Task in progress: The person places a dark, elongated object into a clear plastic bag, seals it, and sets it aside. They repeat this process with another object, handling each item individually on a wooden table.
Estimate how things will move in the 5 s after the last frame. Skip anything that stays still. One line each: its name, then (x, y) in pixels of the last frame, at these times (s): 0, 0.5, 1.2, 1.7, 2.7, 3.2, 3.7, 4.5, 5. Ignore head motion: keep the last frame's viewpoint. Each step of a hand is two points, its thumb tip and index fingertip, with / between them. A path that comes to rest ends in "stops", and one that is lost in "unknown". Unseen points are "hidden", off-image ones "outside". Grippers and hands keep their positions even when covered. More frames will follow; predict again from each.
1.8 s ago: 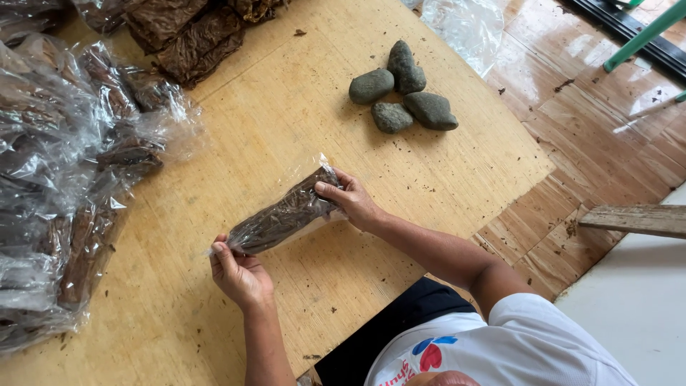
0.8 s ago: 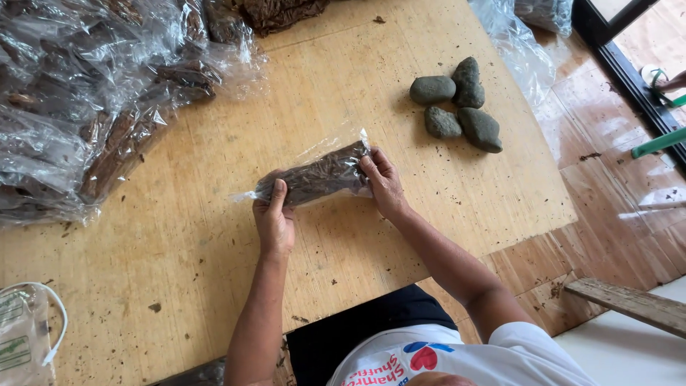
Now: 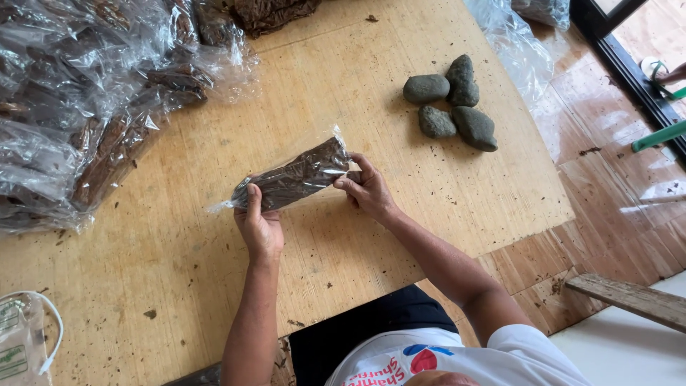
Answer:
knotted plastic bag of dark leaves: (294, 179) (277, 176) (310, 198) (303, 178) hidden hidden hidden hidden hidden
left hand: (252, 185)/(252, 181) (229, 184)/(231, 178) (278, 194)/(277, 190) (262, 186)/(260, 181) (98, 153)/(41, 132) (268, 191)/(267, 182) (298, 203)/(303, 201) (97, 168)/outside (69, 142)/outside
right hand: (337, 183)/(341, 157) (346, 168)/(345, 151) (362, 154)/(348, 157) (379, 150)/(356, 147) (375, 142)/(366, 146) (344, 171)/(342, 169) (342, 176)/(340, 175) (349, 176)/(347, 175) (356, 173)/(352, 171)

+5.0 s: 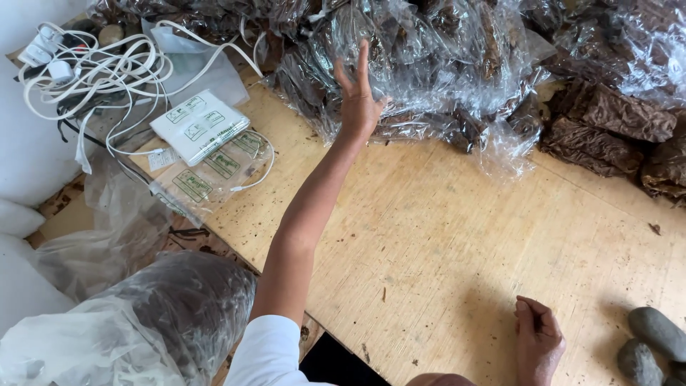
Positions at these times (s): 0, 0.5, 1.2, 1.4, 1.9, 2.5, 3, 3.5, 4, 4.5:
bunch of bagged dark leaf rolls: (348, 59) (355, 58) (396, 145) (427, 196) (502, 266) (465, 210) (405, 187) (396, 156) (423, 195) (417, 183)
dark leaf roll in clear bag: hidden hidden hidden hidden hidden (461, 272) (461, 272) (504, 282) (547, 262) (542, 245)
dark leaf roll in clear bag: hidden hidden hidden hidden hidden (427, 261) (427, 261) (488, 248) (502, 256) (506, 243)
left hand: (391, 101)/(361, 44) (381, 83)/(385, 71) (408, 204)/(436, 196) (443, 261)/(461, 260) (485, 325)/(506, 339) (432, 190)/(442, 183) (373, 132)/(361, 120) (412, 173)/(426, 163) (427, 254)/(437, 254) (423, 233)/(445, 226)
right hand: (522, 304)/(520, 300) (524, 310)/(522, 306) (520, 307)/(517, 305) (535, 304)/(525, 302) (584, 326)/(586, 310) (533, 309)/(530, 304) (423, 299)/(430, 262) (460, 290)/(480, 246) (492, 249)/(525, 238) (540, 283)/(550, 273)

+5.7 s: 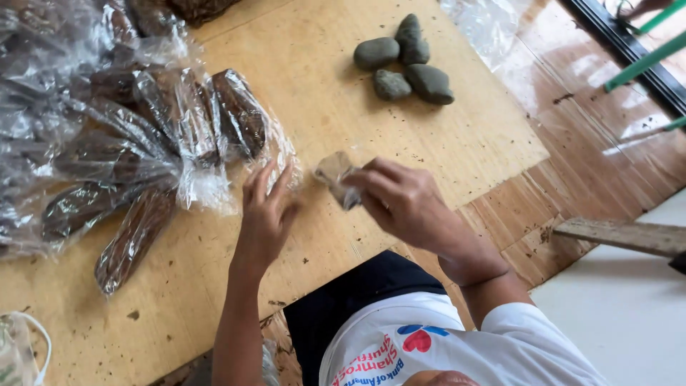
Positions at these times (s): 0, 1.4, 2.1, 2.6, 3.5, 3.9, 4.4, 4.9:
dark leaf roll in clear bag: (341, 182) (367, 307) (386, 342) (369, 342) (358, 308) (298, 288) (291, 257) (288, 238)
left hand: (304, 208)/(292, 169) (361, 310)/(355, 284) (403, 324)/(381, 303) (363, 345)/(361, 284) (332, 298)/(353, 298) (223, 289)/(241, 279) (217, 269)/(233, 259) (214, 276)/(202, 214)
right hand: (360, 186)/(344, 184) (425, 274)/(395, 239) (398, 347)/(387, 346) (349, 374)/(342, 371) (387, 316)/(352, 256) (356, 285)/(323, 246) (339, 261)/(319, 240) (325, 243)/(316, 227)

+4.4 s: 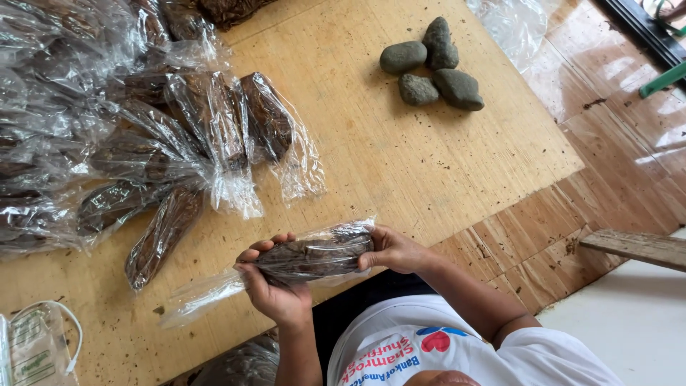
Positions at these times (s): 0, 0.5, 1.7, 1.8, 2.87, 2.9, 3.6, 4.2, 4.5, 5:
dark leaf roll in clear bag: (313, 257) (311, 238) (312, 240) (315, 242) (361, 279) (360, 279) (361, 279) (366, 278) (367, 283) (370, 286)
left hand: (242, 266)/(258, 258) (240, 273)/(228, 212) (261, 249)/(260, 205) (260, 240)/(264, 222) (377, 270)/(379, 284) (376, 270)/(378, 280) (373, 265)/(380, 286) (380, 269)/(385, 285) (366, 269)/(377, 283) (373, 271)/(384, 282)
right hand: (360, 264)/(340, 242) (346, 244)/(337, 228) (351, 241)/(343, 224) (349, 245)/(339, 231) (348, 256)/(337, 273) (348, 255)/(337, 271) (352, 263)/(333, 269) (355, 245)/(351, 262) (353, 229)/(352, 250) (368, 276)/(362, 274)

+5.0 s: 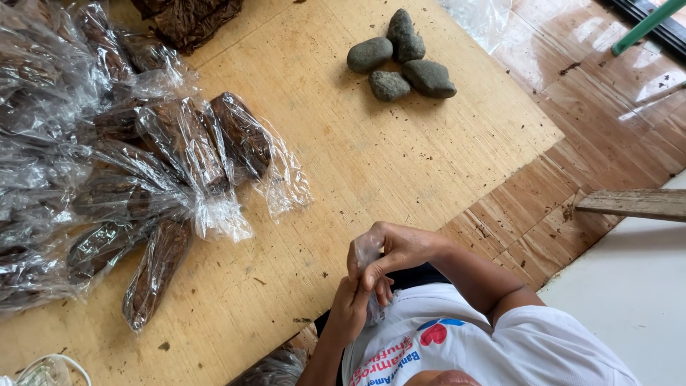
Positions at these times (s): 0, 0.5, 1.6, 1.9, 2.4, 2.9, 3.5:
dark leaf roll in clear bag: (371, 292) (364, 302) (358, 302) (351, 299) (348, 311) (339, 318) (382, 252)
left hand: (371, 275)/(385, 284) (369, 280)/(377, 299) (364, 279)/(369, 301) (359, 286)/(362, 307) (367, 312)/(365, 300) (346, 300)/(341, 294) (319, 229)/(317, 231)
right hand: (366, 284)/(360, 281) (366, 266)/(363, 261) (364, 279)/(360, 275) (372, 257)/(368, 255) (379, 262)/(370, 259) (372, 264)/(365, 260) (352, 216)/(348, 211)

